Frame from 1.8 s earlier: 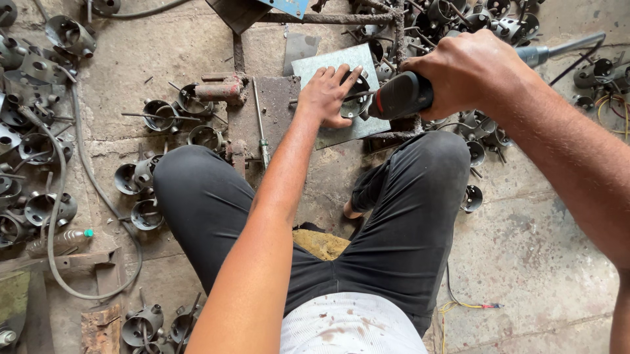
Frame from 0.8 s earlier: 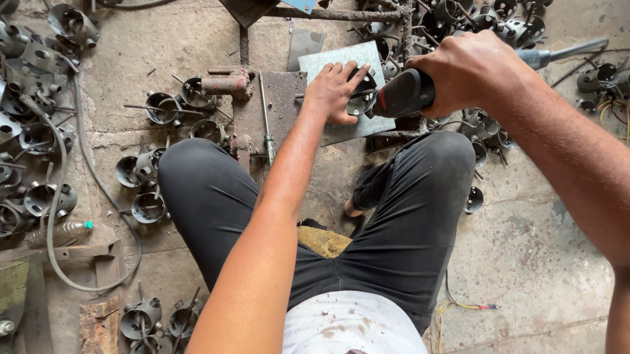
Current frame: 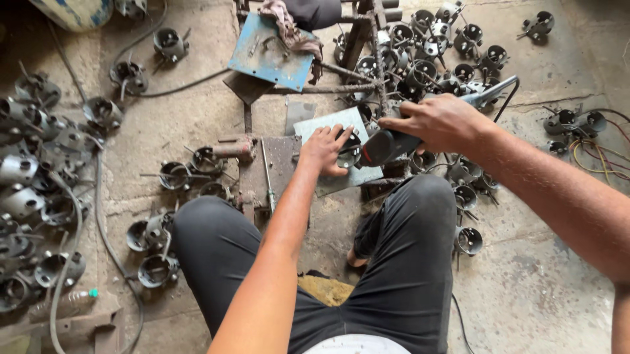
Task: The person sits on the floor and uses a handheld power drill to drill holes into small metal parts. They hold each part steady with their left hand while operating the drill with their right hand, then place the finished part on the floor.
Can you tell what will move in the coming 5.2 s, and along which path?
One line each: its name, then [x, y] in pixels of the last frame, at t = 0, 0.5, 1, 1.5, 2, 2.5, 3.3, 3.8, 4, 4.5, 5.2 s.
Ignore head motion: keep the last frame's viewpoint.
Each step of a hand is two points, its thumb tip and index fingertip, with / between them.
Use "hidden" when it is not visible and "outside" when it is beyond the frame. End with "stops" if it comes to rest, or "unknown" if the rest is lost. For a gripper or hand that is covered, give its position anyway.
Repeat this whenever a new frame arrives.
black corded power drill with red stripe: [388, 147] [385, 149] [391, 131] [389, 128] [388, 125] [398, 113] [415, 155] [418, 159] [417, 160] [412, 135] [390, 110]
left hand: [343, 175]/[349, 125] [344, 173]/[352, 124] [350, 170]/[343, 120] [355, 165]/[341, 116] [353, 167]/[341, 117] [352, 163]/[341, 114] [351, 143]/[344, 129] stops
right hand: [417, 148]/[376, 121] [402, 174]/[393, 126] [396, 153]/[403, 131] [395, 147]/[406, 125] [394, 147]/[406, 122] [407, 139]/[411, 111] [423, 180]/[426, 138] [429, 182]/[432, 142] [428, 183]/[432, 144] [424, 158]/[424, 130] [405, 128]/[417, 103]

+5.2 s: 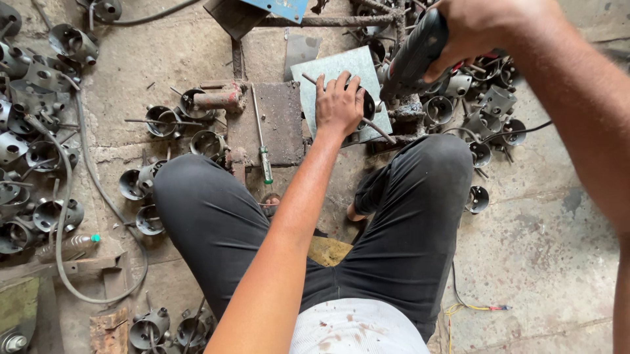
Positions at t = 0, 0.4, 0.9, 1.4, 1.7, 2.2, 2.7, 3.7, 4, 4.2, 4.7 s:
black corded power drill with red stripe: [415, 54] [417, 58] [421, 62] [417, 67] [419, 70] [415, 71] [411, 73] [414, 76] [420, 85] [417, 80] [402, 78]
right hand: [431, 80]/[452, 46] [431, 80]/[453, 42] [439, 86]/[455, 52] [435, 92]/[441, 50] [441, 93]/[443, 49] [436, 90]/[434, 55] [432, 91]/[431, 57] [446, 102]/[431, 41] [456, 95]/[451, 51] [450, 98]/[445, 48] [418, 99]/[420, 59]

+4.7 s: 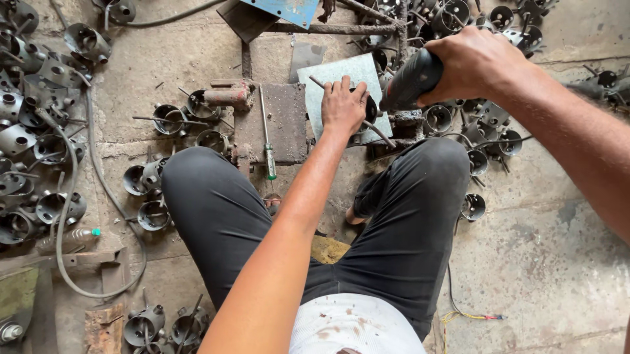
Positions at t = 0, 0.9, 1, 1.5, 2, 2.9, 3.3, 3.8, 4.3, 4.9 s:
black corded power drill with red stripe: [411, 81] [417, 76] [417, 76] [420, 77] [464, 79] [450, 177] [458, 172] [434, 150] [430, 147] [428, 153]
left hand: [367, 91]/[360, 88] [367, 89]/[362, 89] [367, 89]/[362, 88] [368, 89]/[363, 87] [372, 92]/[367, 87] [372, 118]/[372, 89] [367, 105]/[368, 83] stops
right hand: [426, 102]/[429, 63] [428, 102]/[437, 63] [429, 102]/[438, 63] [433, 100]/[436, 65] [474, 106]/[482, 65] [435, 205]/[477, 179] [448, 202]/[479, 163] [442, 180]/[450, 132] [445, 180]/[445, 131] [450, 185]/[438, 135]

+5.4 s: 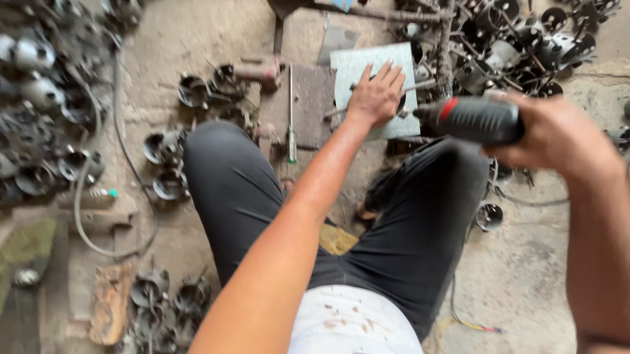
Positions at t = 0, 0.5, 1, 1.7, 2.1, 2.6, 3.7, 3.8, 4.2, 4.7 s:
black corded power drill with red stripe: [474, 120] [473, 80] [461, 84] [460, 85] [456, 86] [455, 88] stops
right hand: [491, 153]/[485, 99] [489, 113]/[486, 77] [484, 109]/[483, 72] [486, 111]/[487, 74] [484, 106]/[483, 71] [482, 106]/[482, 73] [488, 107]/[478, 77] [486, 107]/[474, 75] [487, 109]/[474, 76] [480, 109]/[475, 76]

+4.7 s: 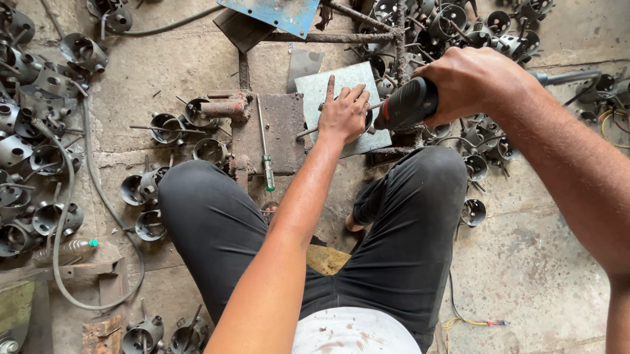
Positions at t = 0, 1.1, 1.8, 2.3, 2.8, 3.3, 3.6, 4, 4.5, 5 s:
black corded power drill with red stripe: [407, 105] [415, 106] [416, 109] [419, 102] [418, 103] [421, 106] [461, 103] [467, 179] [464, 187] [451, 168]
left hand: [363, 105]/[366, 92] [368, 105]/[370, 93] [376, 111]/[377, 98] [374, 106]/[376, 94] [372, 104]/[375, 94] [371, 104]/[374, 93] [375, 110]/[376, 96] [384, 110]/[367, 83] [375, 135]/[373, 96] [363, 134]/[375, 96]
right hand: [434, 120]/[426, 90] [454, 118]/[425, 69] [431, 135]/[429, 93] [432, 124]/[438, 94] [429, 126]/[437, 92] [431, 132]/[433, 90] [473, 133]/[479, 90] [464, 205]/[498, 176] [455, 221]/[493, 185] [459, 200]/[476, 153]

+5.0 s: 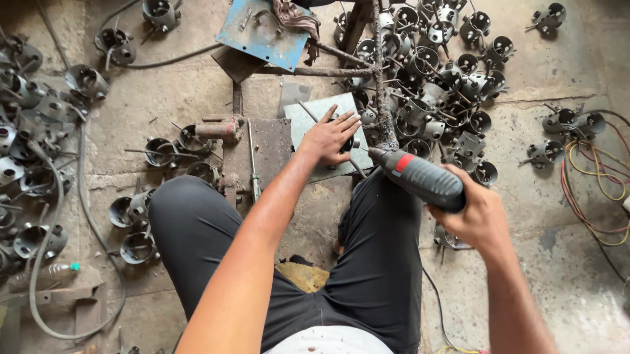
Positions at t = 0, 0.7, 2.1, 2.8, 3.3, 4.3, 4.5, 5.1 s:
black corded power drill with red stripe: [423, 178] [403, 157] [391, 101] [390, 116] [391, 116] [389, 120] [391, 120] [384, 121]
left hand: [347, 154]/[357, 120] [347, 158]/[358, 121] [349, 159]/[359, 122] [347, 129]/[346, 104] [345, 137]/[353, 128] [342, 137]/[353, 127] stops
right hand: [432, 207]/[444, 164] [411, 180]/[421, 141] [402, 119]/[416, 89] [412, 139]/[407, 106] [412, 137]/[408, 102] [420, 132]/[404, 105] [420, 135]/[405, 105] [415, 130]/[389, 99]

